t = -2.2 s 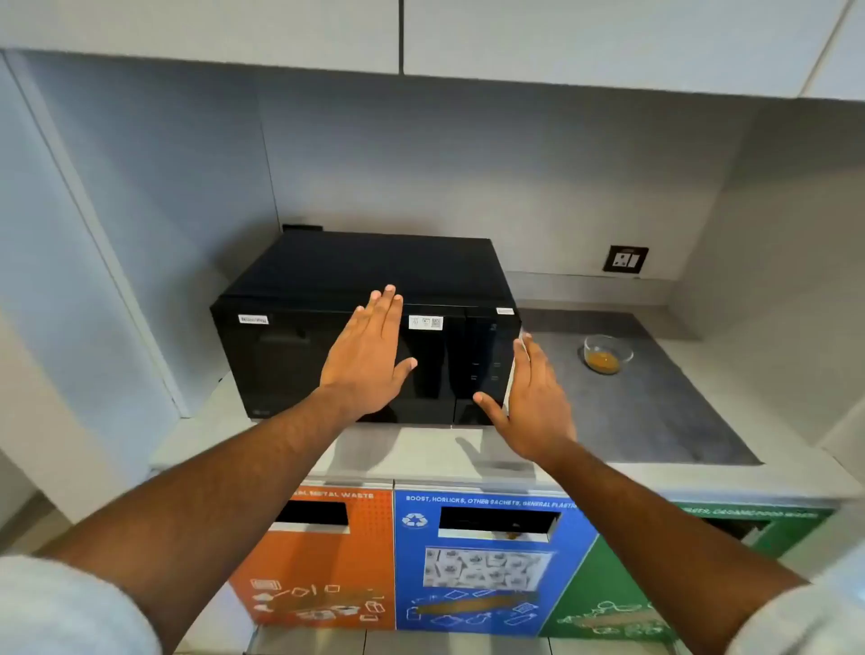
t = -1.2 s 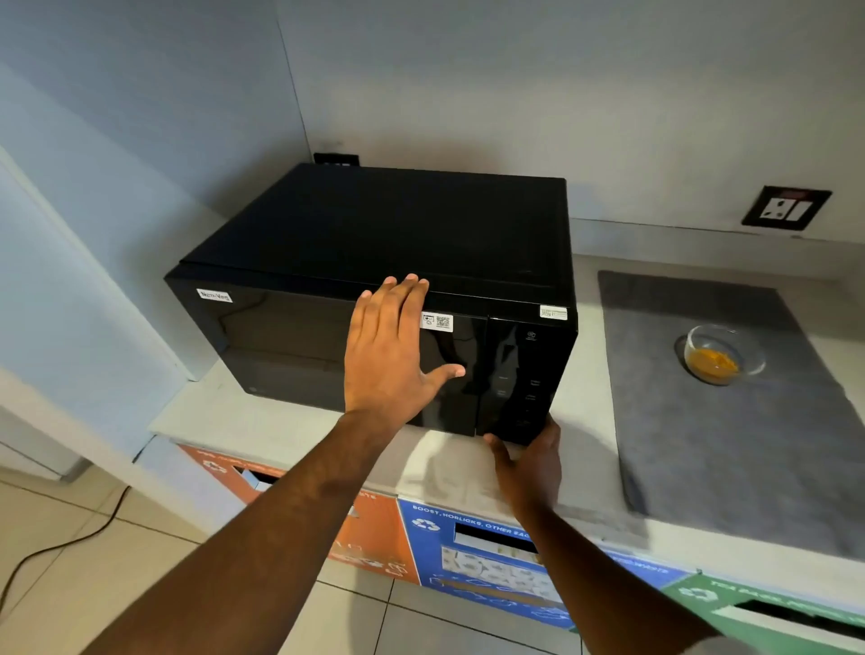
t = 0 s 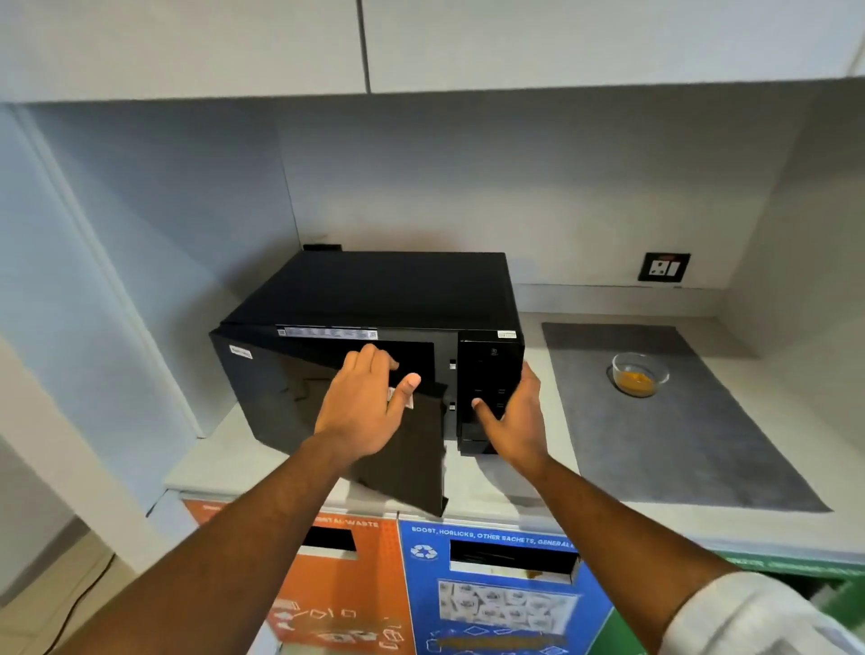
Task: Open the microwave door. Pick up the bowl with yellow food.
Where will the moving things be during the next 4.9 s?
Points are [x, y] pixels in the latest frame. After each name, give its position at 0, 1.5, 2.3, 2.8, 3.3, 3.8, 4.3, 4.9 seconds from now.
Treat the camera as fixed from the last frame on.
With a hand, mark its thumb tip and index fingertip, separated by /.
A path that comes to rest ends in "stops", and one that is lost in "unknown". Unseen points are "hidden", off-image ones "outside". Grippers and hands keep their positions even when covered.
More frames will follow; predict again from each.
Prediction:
black microwave door: [328, 416] [171, 504] [159, 483] stops
left hand: [414, 373]/[393, 369] [202, 462]/[150, 396] [415, 411]/[377, 350] [583, 404]/[534, 345] [649, 414]/[606, 369] [635, 404]/[605, 389] [615, 367]/[609, 367] [630, 363]/[631, 360]
right hand: [472, 402]/[515, 361] [444, 410]/[473, 338] [542, 419]/[572, 348] [666, 409]/[690, 343] [694, 414]/[715, 369] [668, 399]/[685, 380] [658, 364]/[655, 367] [654, 365]/[643, 362]

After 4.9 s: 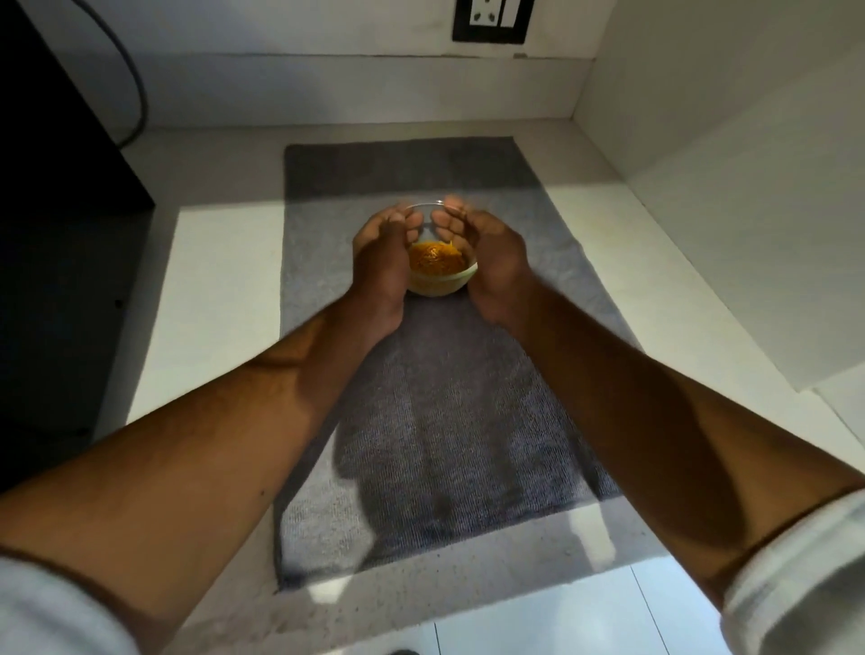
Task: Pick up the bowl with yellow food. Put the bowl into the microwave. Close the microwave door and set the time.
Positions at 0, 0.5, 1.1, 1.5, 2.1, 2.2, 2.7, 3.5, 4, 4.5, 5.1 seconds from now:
glass bowl with yellow food: [435, 253] [462, 335] hidden hidden hidden hidden outside outside outside outside outside
left hand: [410, 224]/[416, 215] [400, 284]/[433, 265] unknown
right hand: [461, 219]/[445, 215] [500, 276]/[474, 263] unknown

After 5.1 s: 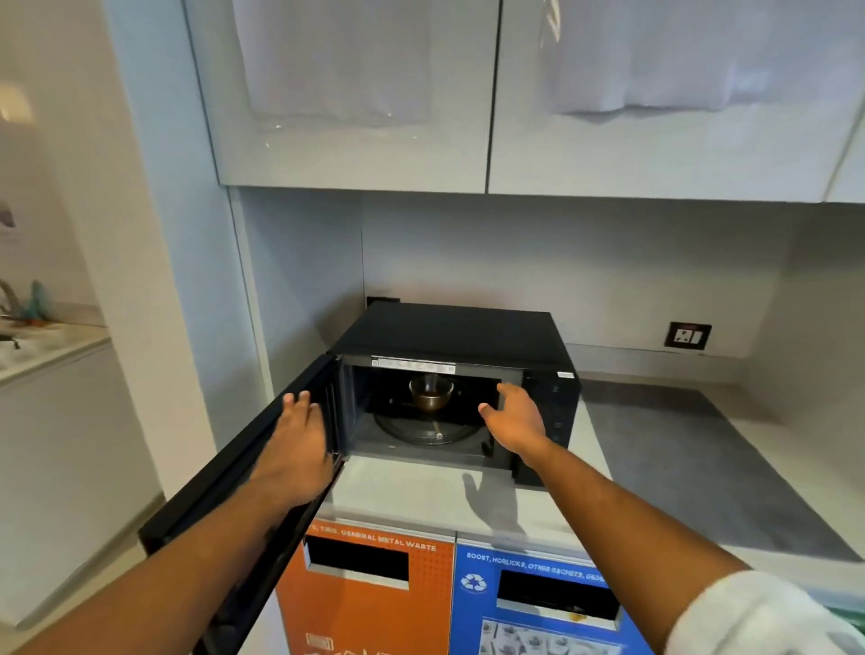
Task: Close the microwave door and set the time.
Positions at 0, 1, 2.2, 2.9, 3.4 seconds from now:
black microwave door: [254, 511] [292, 496] [418, 431] [425, 413] [423, 408]
left hand: [327, 448]/[312, 396] [341, 497]/[283, 439] [511, 398]/[491, 373] [506, 393]/[499, 356] [500, 408]/[500, 357]
right hand: [481, 404]/[501, 384] [528, 431]/[543, 373] [528, 404]/[541, 370] [526, 385]/[535, 375] [532, 417]/[563, 379]

